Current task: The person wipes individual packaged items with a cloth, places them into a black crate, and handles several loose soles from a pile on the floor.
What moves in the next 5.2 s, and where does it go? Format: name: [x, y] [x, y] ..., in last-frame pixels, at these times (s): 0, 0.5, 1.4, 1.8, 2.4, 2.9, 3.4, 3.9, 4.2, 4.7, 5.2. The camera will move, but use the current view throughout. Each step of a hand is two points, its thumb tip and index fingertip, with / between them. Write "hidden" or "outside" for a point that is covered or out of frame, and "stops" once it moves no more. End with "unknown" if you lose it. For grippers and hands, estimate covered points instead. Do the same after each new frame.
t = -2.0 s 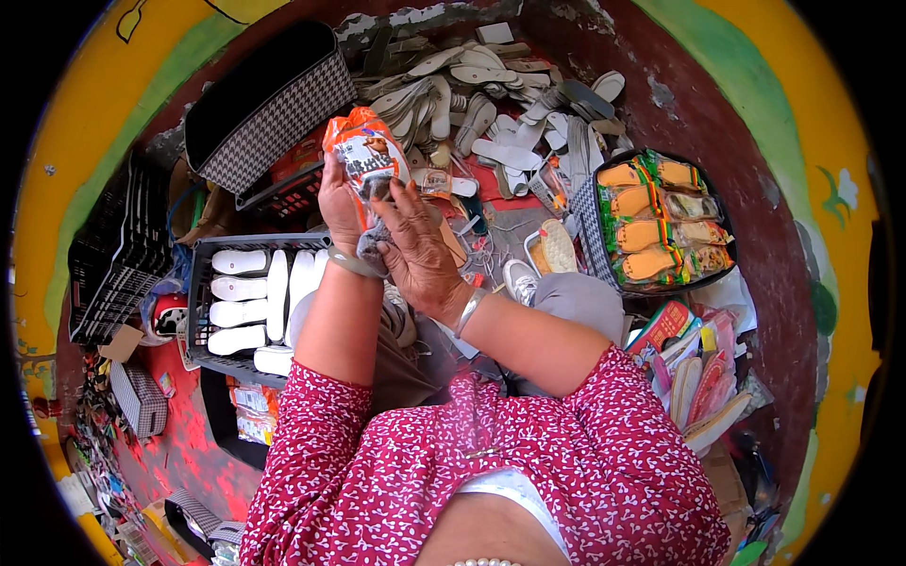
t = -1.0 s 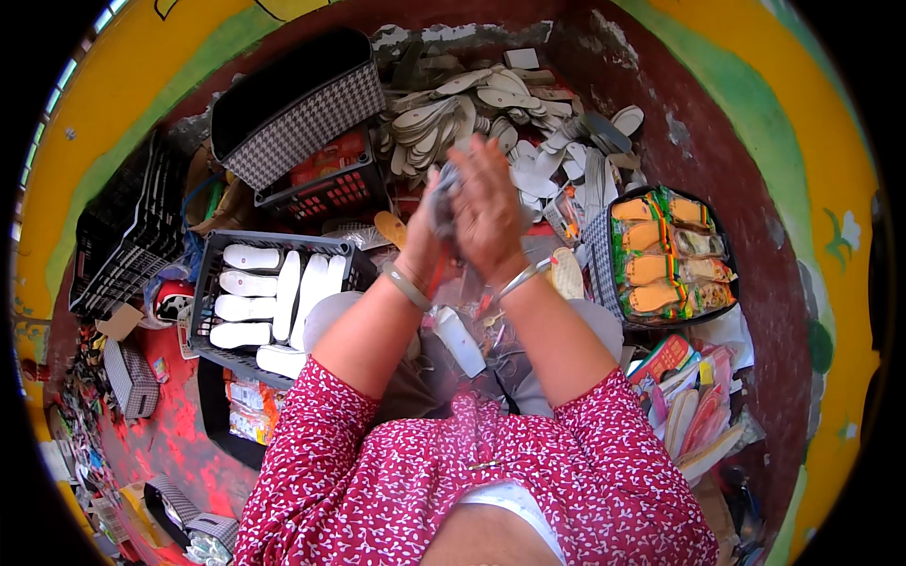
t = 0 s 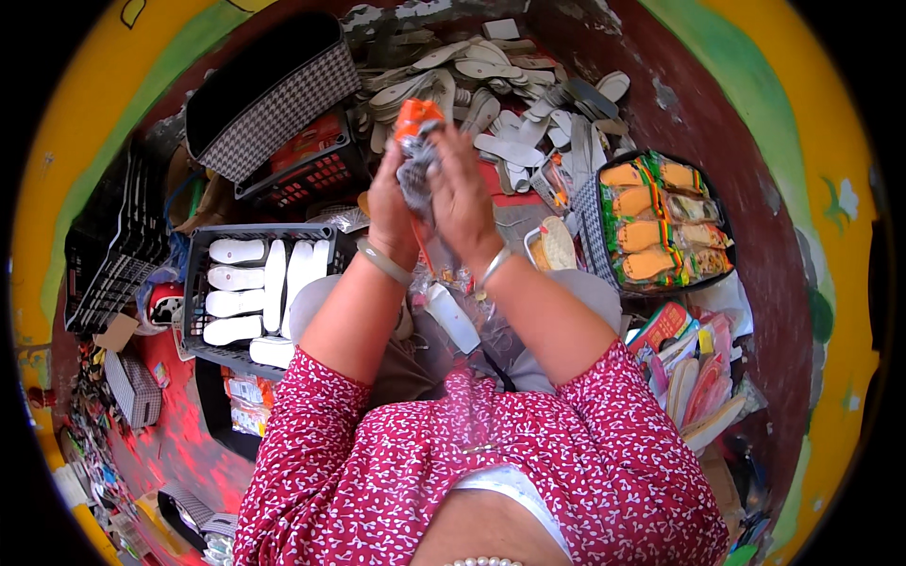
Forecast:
orange and clear insole packet: [418, 156] [447, 193] [432, 165] [386, 146] [414, 125] [466, 195] [409, 184] [429, 199] [459, 223] [442, 198] [439, 206]
grey cloth: [416, 173] [473, 151] [470, 186] [467, 213] [498, 203] [487, 184] [563, 181] [433, 175] [479, 164] [511, 164] [469, 175]
left hand: [389, 142]/[435, 130] [406, 148]/[449, 138] [410, 134]/[419, 126] [351, 126]/[360, 113] [403, 132]/[406, 116] [462, 202]/[469, 175] [410, 157]/[416, 145] [428, 159]/[438, 136] [461, 186]/[476, 155] [430, 152]/[442, 133] [435, 147]/[446, 141]
right hand: [432, 173]/[435, 139] [486, 129]/[480, 113] [452, 172]/[445, 162] [449, 199]/[440, 186] [479, 156]/[472, 153] [486, 194]/[485, 185] [554, 145]/[558, 144] [459, 167]/[455, 130] [491, 133]/[488, 121] [513, 123]/[491, 116] [457, 160]/[455, 146]

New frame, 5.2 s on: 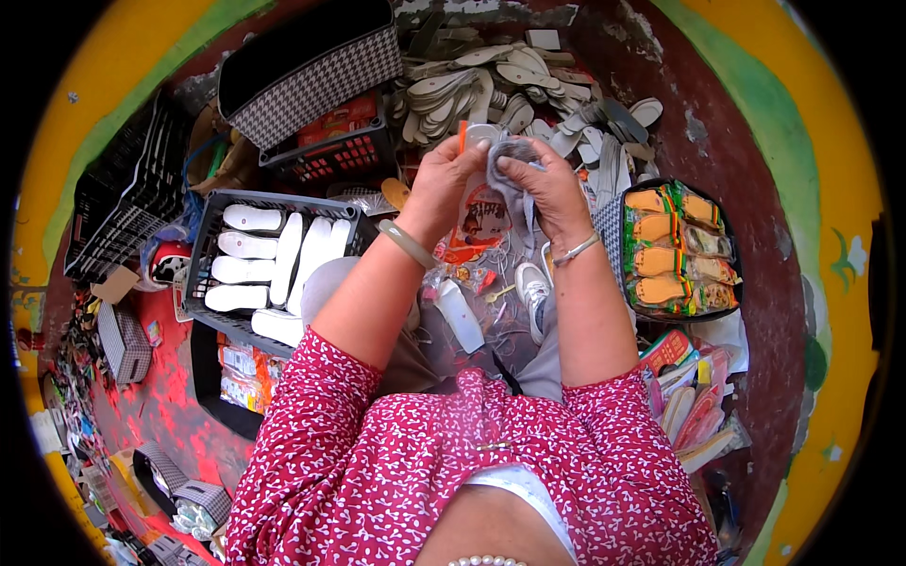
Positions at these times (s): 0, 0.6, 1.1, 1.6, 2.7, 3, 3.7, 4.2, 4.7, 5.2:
orange and clear insole packet: [478, 202] [450, 176] [460, 140] [451, 140] [378, 105] [397, 114] [444, 128] [307, 153] [220, 402] [255, 395]
grey cloth: [512, 177] [495, 208] [510, 207] [513, 210] [508, 174] [507, 183] [493, 215] [443, 276] [500, 282] [494, 296]
left hand: [484, 143]/[494, 140] [420, 121]/[430, 109] [462, 131]/[472, 130] [456, 130]/[465, 129] [378, 104]/[380, 89] [398, 109]/[401, 93] [444, 127]/[458, 118] [302, 145]/[309, 128] [229, 399]/[224, 394] [276, 400]/[275, 395]
right hand: [504, 161]/[502, 146] [476, 199]/[467, 186] [495, 184]/[488, 170] [497, 194]/[487, 179] [545, 141]/[511, 132] [542, 144]/[514, 131] [484, 177]/[486, 156] [430, 253]/[422, 240] [479, 258]/[475, 253] [475, 271]/[474, 268]

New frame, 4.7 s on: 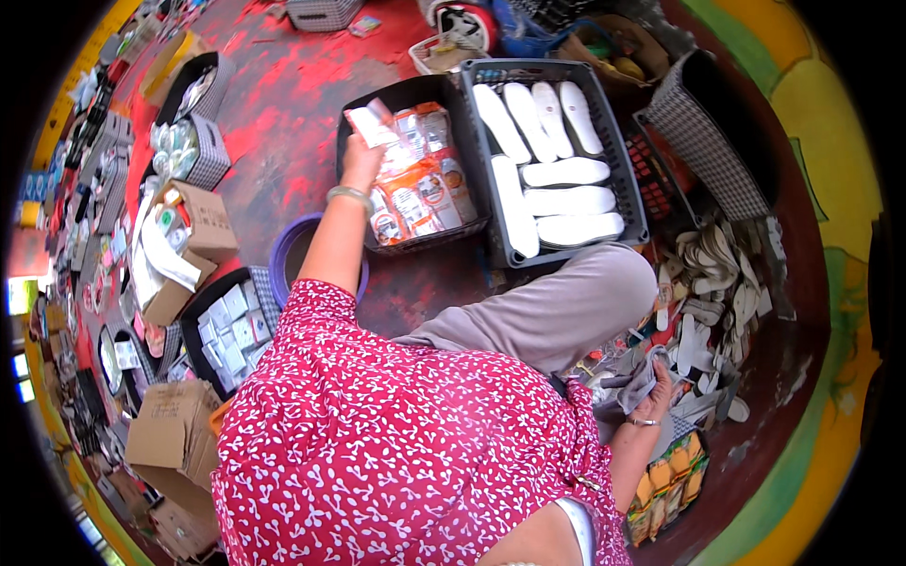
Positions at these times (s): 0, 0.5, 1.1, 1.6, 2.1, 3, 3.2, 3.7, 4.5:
orange and clear insole packet: [377, 134] [375, 166] [374, 147] [371, 151] [371, 151] hidden hidden hidden hidden
grey cloth: [638, 385] [632, 387] [626, 404] [624, 407] [629, 386] [661, 371] [633, 376] [650, 370] [703, 375]
left hand: [385, 145]/[387, 136] [381, 193]/[384, 188] [379, 160]/[367, 159] [394, 169]/[396, 172] [386, 160]/[390, 162] [745, 333]/[745, 326] [687, 343]/[693, 338] [680, 306]/[686, 301] [714, 376]/[717, 370]
right hand: [653, 362]/[652, 356] [647, 366]/[646, 362] [637, 382]/[635, 379] [633, 387]/[630, 382] [644, 365]/[642, 361] [659, 386]/[658, 365] [635, 390]/[636, 379] [642, 386]/[647, 378] [723, 393]/[716, 372]

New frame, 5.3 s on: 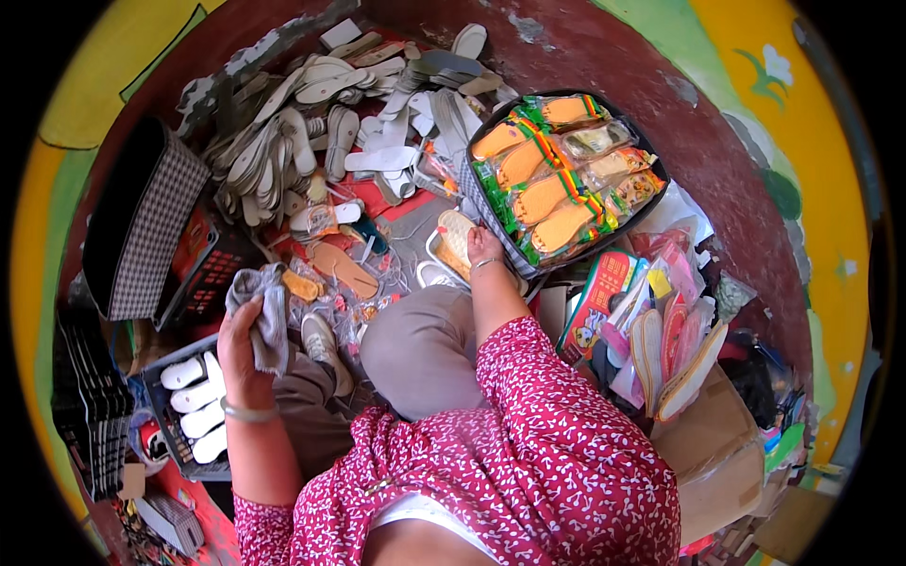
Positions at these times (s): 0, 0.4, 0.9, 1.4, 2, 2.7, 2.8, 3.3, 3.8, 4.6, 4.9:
grey cloth: [260, 311] [270, 309] [264, 322] [260, 332] [268, 330] [282, 324] [282, 325] [273, 337] [257, 323] [258, 292] [271, 282]
left hand: [253, 301]/[261, 283] [264, 296]/[269, 277] [255, 304]/[258, 286] [251, 316]/[253, 295] [259, 315]/[260, 295] [276, 309]/[276, 291] [276, 310]/[275, 292] [266, 320]/[265, 302] [248, 310]/[251, 291] [252, 281]/[258, 271] [265, 274]/[270, 266]
right hand: [483, 227]/[482, 224] [519, 218]/[519, 210] [545, 215]/[535, 206] [547, 228]/[537, 228] [521, 234]/[523, 219] [494, 300]/[495, 301] [496, 294]/[497, 295] [503, 295]/[507, 295] [491, 329]/[490, 327] [672, 365]/[688, 352] [701, 383]/[695, 368]

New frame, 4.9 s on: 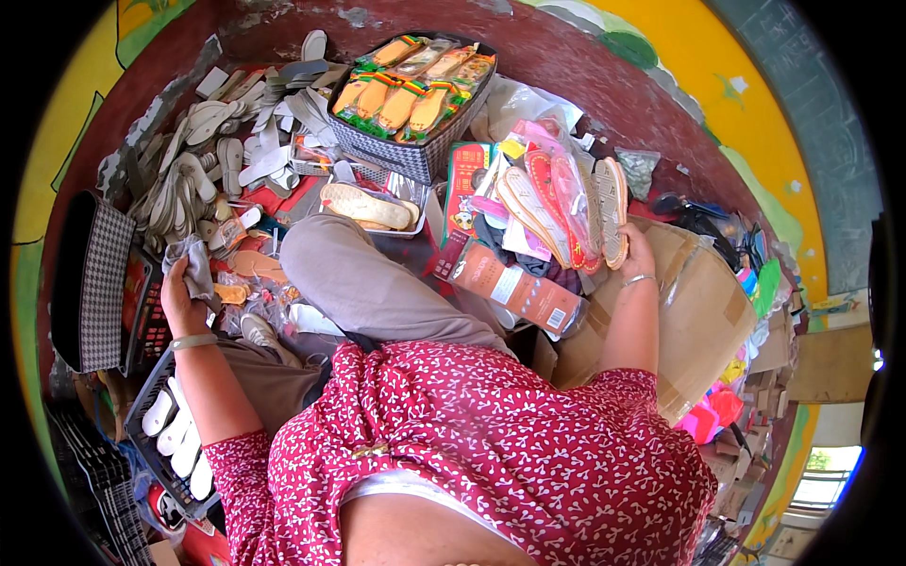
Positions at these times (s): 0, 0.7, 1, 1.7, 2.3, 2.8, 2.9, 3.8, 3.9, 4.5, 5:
bunch of cream insoles with tan edging: [610, 212] [595, 193] [591, 190] [608, 201] [611, 205] [586, 201] [586, 203] [620, 212] [618, 212] [597, 195] [616, 187]
right hand: [619, 227]/[608, 219] [601, 232]/[619, 195] [601, 225]/[622, 192] [623, 223]/[610, 213] [623, 223]/[606, 211] [590, 223]/[592, 203] [585, 225]/[593, 203] [622, 241]/[611, 220] [621, 239]/[609, 219] [599, 218]/[594, 209] [610, 209]/[603, 199]

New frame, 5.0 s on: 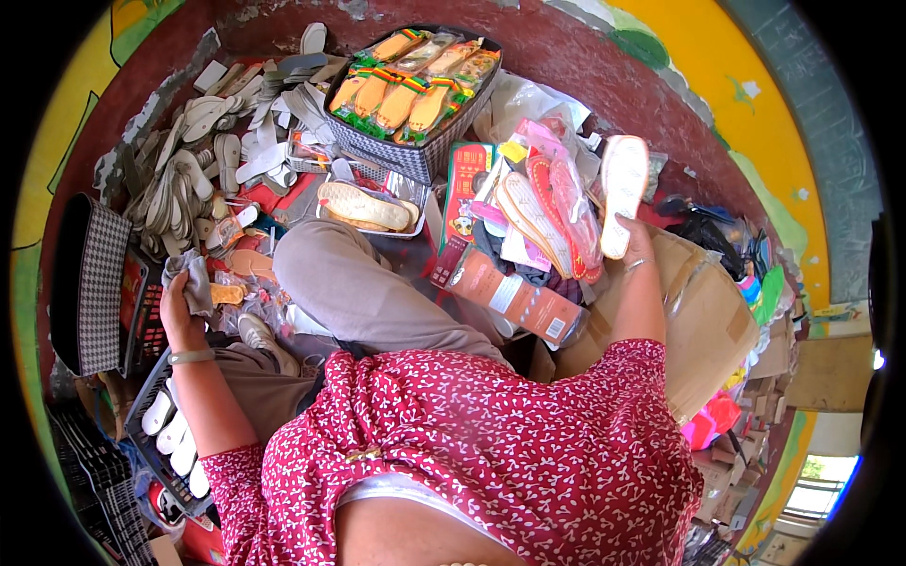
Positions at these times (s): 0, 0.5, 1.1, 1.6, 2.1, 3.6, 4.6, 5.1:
bunch of cream insoles with tan edging: [623, 194] [678, 197] [626, 227] [606, 219] [596, 200] [602, 189] [572, 186] [601, 186]
right hand: [615, 216]/[609, 205] [660, 212]/[654, 195] [620, 252]/[611, 238] [601, 240]/[595, 226] [597, 224]/[593, 212] [595, 210]/[595, 195] [550, 226]/[595, 196] [573, 205]/[596, 190]

